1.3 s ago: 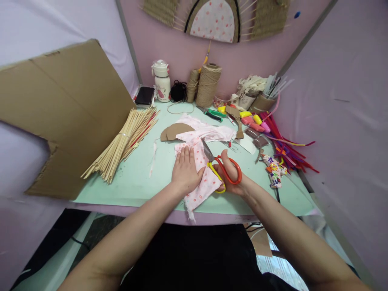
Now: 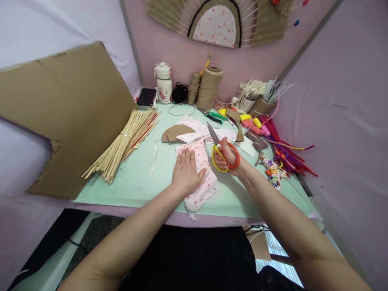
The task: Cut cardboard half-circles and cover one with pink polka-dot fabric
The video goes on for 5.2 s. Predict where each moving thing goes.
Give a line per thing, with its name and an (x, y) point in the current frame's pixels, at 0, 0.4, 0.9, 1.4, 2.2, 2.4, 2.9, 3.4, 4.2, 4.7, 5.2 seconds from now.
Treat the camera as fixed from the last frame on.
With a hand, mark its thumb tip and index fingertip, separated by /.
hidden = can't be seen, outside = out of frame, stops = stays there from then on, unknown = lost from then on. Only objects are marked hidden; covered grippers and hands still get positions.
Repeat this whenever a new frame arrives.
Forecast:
red and yellow scissors: (221, 152) (236, 152) stops
pink polka-dot fabric piece: (200, 178) (200, 178) (196, 178) (194, 178) (199, 132) (197, 131) (217, 99) (209, 116) (196, 127) stops
pale dotted fabric rectangle: hidden hidden hidden hidden hidden hidden hidden hidden (200, 119) (196, 122) (191, 124)
left hand: (204, 168)/(192, 151) (196, 160)/(188, 147) (179, 150)/(181, 150) (188, 146)/(185, 142) (175, 132)/(173, 135) (171, 130)/(170, 132) (189, 89)/(188, 89) (182, 132)/(176, 127) (205, 107)/(206, 109) (203, 116)/(201, 115) (180, 113)/(183, 116)
right hand: (221, 135)/(219, 155) (236, 156)/(243, 155) (205, 152)/(204, 146) (188, 150)/(188, 150) (224, 118)/(224, 126) (224, 117)/(225, 127) (246, 98)/(238, 109) (227, 96)/(225, 99) (203, 109)/(206, 113) (198, 118)/(199, 119) (229, 98)/(226, 101)

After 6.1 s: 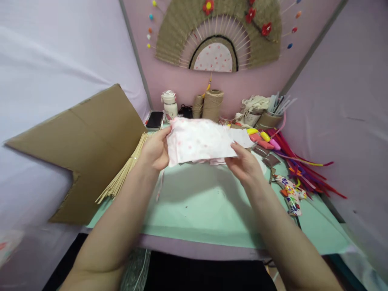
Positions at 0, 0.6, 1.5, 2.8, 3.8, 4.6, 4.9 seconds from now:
pale dotted fabric rectangle: (201, 141) (208, 192) (202, 193) stops
cardboard half-circle with arrow: (186, 150) (186, 150) (188, 149) (209, 191) stops
left hand: (176, 127)/(186, 127) (179, 180)/(182, 171) (183, 151)/(176, 146) (207, 188)/(207, 175) (203, 217)/(205, 178) (201, 209)/(199, 173) (182, 192)/(179, 174)
right hand: (229, 144)/(232, 141) (241, 190)/(240, 182) (209, 194)/(209, 175) (216, 202)/(214, 178) (214, 202)/(213, 179) (213, 204)/(213, 177) (210, 202)/(207, 174)

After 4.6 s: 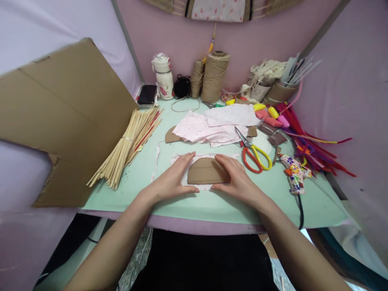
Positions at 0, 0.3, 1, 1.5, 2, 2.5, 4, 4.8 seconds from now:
floral hot glue gun: (295, 172) (295, 172) (295, 172) (295, 172) (295, 172) (295, 172) (238, 178) (256, 181)
left hand: (199, 190)/(197, 153) (179, 174)/(176, 155) (162, 175)/(162, 168) (160, 176)/(161, 170) (162, 174)/(161, 168) (164, 172)/(162, 167) (256, 200)/(253, 194) (211, 183)/(213, 167)
right hand: (212, 184)/(213, 157) (209, 183)/(206, 154) (219, 179)/(213, 156) (213, 184)/(202, 158) (213, 186)/(208, 158) (307, 181)/(309, 175) (248, 198)/(247, 189) (255, 184)/(245, 184)

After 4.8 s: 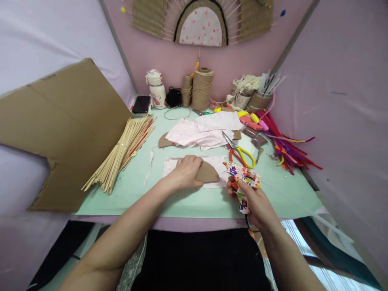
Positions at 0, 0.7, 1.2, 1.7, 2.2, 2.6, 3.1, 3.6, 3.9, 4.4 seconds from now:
cardboard half-circle with arrow: (201, 171) (177, 165) (185, 179) (182, 173) (182, 172) (182, 173) (187, 175) (190, 176) (190, 178) (192, 180)
floral hot glue gun: (242, 179) (239, 173) (215, 168) (226, 151) (233, 145) (229, 146) (224, 155) (223, 159) (219, 165) (216, 176)
left hand: (201, 183)/(203, 168) (171, 174)/(181, 153) (185, 191)/(186, 161) (180, 180)/(176, 157) (180, 179)/(177, 157) (180, 180)/(177, 157) (189, 188)/(179, 157) (192, 191)/(179, 157) (193, 194)/(181, 158) (195, 202)/(183, 161)
right hand: (236, 179)/(230, 181) (226, 183)/(223, 191) (204, 185)/(218, 195) (224, 169)/(217, 159) (236, 152)/(227, 158) (234, 154)/(224, 161) (223, 174)/(231, 176) (216, 179)/(225, 180) (213, 190)/(227, 188) (208, 201)/(224, 202)

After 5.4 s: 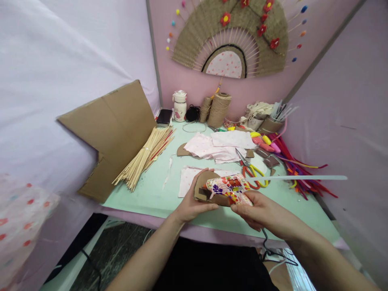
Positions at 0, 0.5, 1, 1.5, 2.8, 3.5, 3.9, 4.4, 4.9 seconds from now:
right hand: (229, 205)/(241, 212) (230, 207)/(241, 211) (228, 205)/(242, 214) (230, 203)/(242, 208) (232, 199)/(243, 202) (233, 209)/(244, 212) (228, 210)/(231, 214) (225, 208)/(243, 215) (228, 205)/(247, 214)

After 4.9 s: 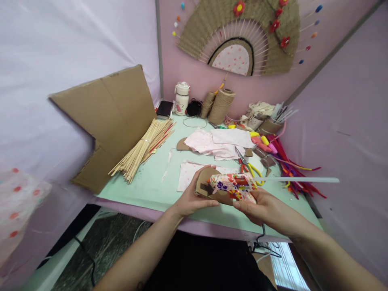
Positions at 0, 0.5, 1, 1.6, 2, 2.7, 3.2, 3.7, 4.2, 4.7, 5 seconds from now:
right hand: (231, 201)/(248, 211) (231, 206)/(243, 212) (230, 206)/(236, 212) (231, 205)/(239, 213) (232, 201)/(246, 208) (231, 201)/(248, 210) (234, 204)/(245, 205) (232, 206)/(245, 210) stops

